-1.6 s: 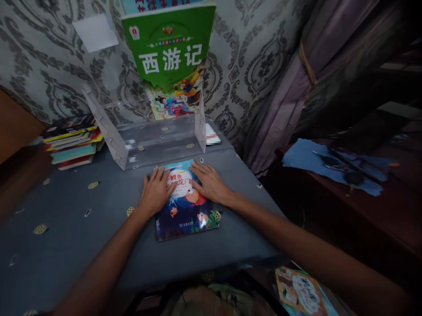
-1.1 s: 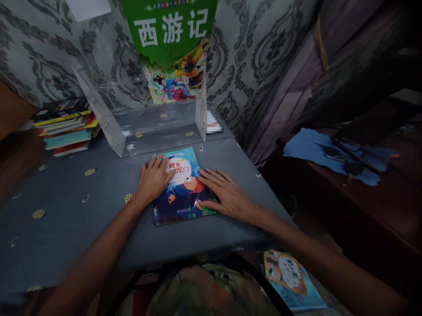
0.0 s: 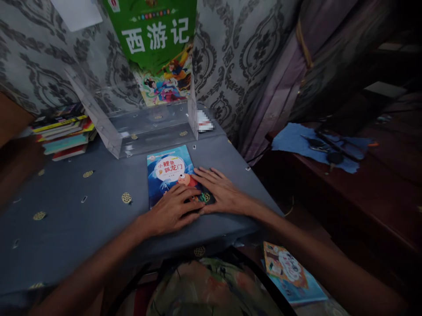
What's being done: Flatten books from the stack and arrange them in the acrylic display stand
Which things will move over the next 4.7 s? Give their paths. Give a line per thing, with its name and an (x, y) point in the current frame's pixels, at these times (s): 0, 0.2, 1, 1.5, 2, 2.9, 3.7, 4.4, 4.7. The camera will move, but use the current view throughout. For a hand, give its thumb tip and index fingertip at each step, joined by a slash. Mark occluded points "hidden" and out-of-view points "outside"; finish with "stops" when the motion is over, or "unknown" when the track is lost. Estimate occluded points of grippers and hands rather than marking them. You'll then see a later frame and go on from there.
blue picture book with carp cover: (175, 180) (176, 179) (175, 182) (175, 183) (174, 181) (171, 179) (171, 154) (171, 153) (172, 156)
left hand: (198, 215)/(205, 207) (196, 198)/(200, 192) (187, 160)/(188, 155) (164, 166)/(165, 158) (159, 169)/(159, 163) (164, 181)/(160, 165) (157, 159)/(151, 141) (159, 163)/(155, 149) (161, 163)/(159, 153)
right hand: (197, 213)/(190, 174) (197, 214)/(190, 174) (193, 191)/(188, 174) (179, 163)/(181, 149) (180, 183)/(181, 169) (179, 187)/(181, 168) (187, 159)/(185, 154) (186, 156)/(186, 153) (186, 158)/(186, 157)

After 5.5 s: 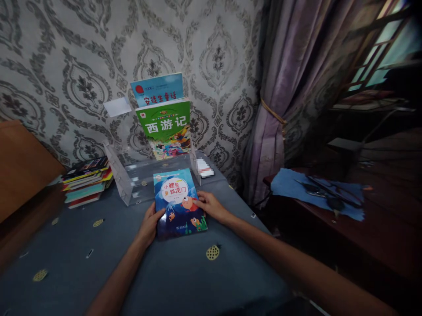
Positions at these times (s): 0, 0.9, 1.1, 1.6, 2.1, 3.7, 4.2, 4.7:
blue picture book with carp cover: (178, 202) (179, 203) (179, 203) (179, 203) (178, 202) (161, 118) (163, 123) (164, 118)
left hand: (169, 207)/(166, 200) (168, 197)/(165, 193) (168, 198)/(165, 194) (166, 198)/(162, 193) (164, 196)/(159, 190) (147, 125)/(139, 111) (146, 131)/(139, 117) (146, 124)/(140, 113)
right hand: (190, 201)/(192, 200) (190, 188)/(192, 193) (190, 188)/(192, 193) (192, 198)/(193, 200) (192, 196)/(195, 198) unknown

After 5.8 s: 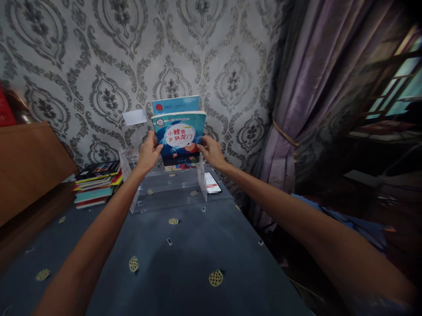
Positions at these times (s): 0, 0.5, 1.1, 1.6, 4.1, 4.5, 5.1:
left hand: (164, 144)/(161, 135) (163, 150)/(161, 143) (163, 152)/(161, 150) (163, 152)/(163, 152) (165, 155)/(157, 141) (155, 200)/(159, 190) (130, 209)/(137, 206)
right hand: (197, 145)/(196, 144) (198, 151)/(196, 149) (200, 149)/(197, 142) (200, 149)/(195, 144) (198, 142)/(199, 133) (180, 211)/(174, 215) (172, 227)/(166, 232)

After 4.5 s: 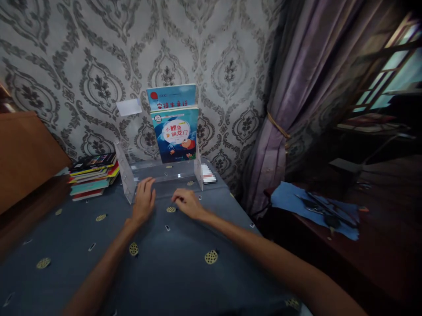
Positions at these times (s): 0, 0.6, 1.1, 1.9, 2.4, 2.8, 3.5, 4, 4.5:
dark navy military sports book: (93, 162) (93, 162) (93, 161) (88, 162) (89, 165) (91, 172) (91, 197) (102, 225) (106, 237)
left hand: (154, 190)/(157, 180) (129, 199)/(135, 196) (115, 165)/(110, 157) (105, 171)/(102, 167) (89, 179)/(91, 171) (99, 186)/(97, 174) (93, 221)/(100, 203) (102, 217)/(103, 212) (100, 220)/(102, 212)
right hand: (178, 199)/(172, 203) (170, 215)/(164, 220) stops

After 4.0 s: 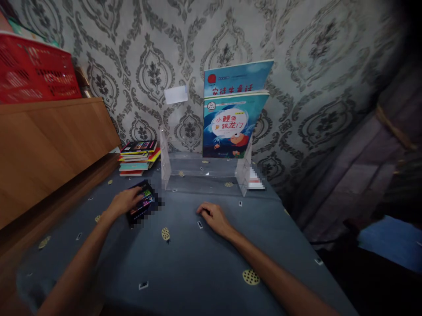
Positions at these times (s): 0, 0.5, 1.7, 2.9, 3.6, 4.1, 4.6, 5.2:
dark navy military sports book: (141, 203) (142, 214) (226, 239) (223, 236) (224, 240) (226, 239) stops
left hand: (141, 196)/(142, 192) (139, 198)/(140, 190) (209, 205)/(213, 198) (201, 205)/(210, 201) (215, 207)/(226, 202) (227, 221)/(235, 216) (224, 231)/(239, 231) (233, 244)/(243, 243)
right hand: (203, 212)/(196, 215) (204, 213)/(196, 215) (223, 208)/(218, 205) (230, 199)/(222, 194) (229, 206)/(220, 198) (233, 208)/(221, 199) (231, 209)/(220, 202) (229, 210)/(221, 203)

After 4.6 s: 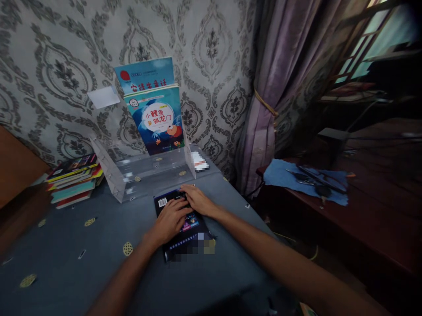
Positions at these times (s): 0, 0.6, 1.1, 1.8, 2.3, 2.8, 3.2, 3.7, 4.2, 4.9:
dark navy military sports book: (181, 223) (180, 222) (181, 220) (179, 225) (186, 261) (182, 269) (172, 196) (179, 201) (181, 214) (182, 215)
left hand: (184, 216)/(195, 211) (191, 224)/(198, 219) (198, 249)/(201, 229) (178, 229)/(177, 211) (181, 278)/(183, 245) (157, 257)/(172, 251) (138, 204)/(160, 198) (162, 203)/(155, 193) (160, 210)/(164, 203) (160, 202)/(163, 196)
right hand: (187, 195)/(177, 192) (185, 197)/(177, 193) (186, 199)/(179, 197) (195, 234)/(186, 220) (224, 300)/(196, 270) (208, 278)/(194, 265) (190, 193)/(194, 202) (189, 193)/(187, 191) (190, 202)/(188, 197) (182, 190)/(174, 184)

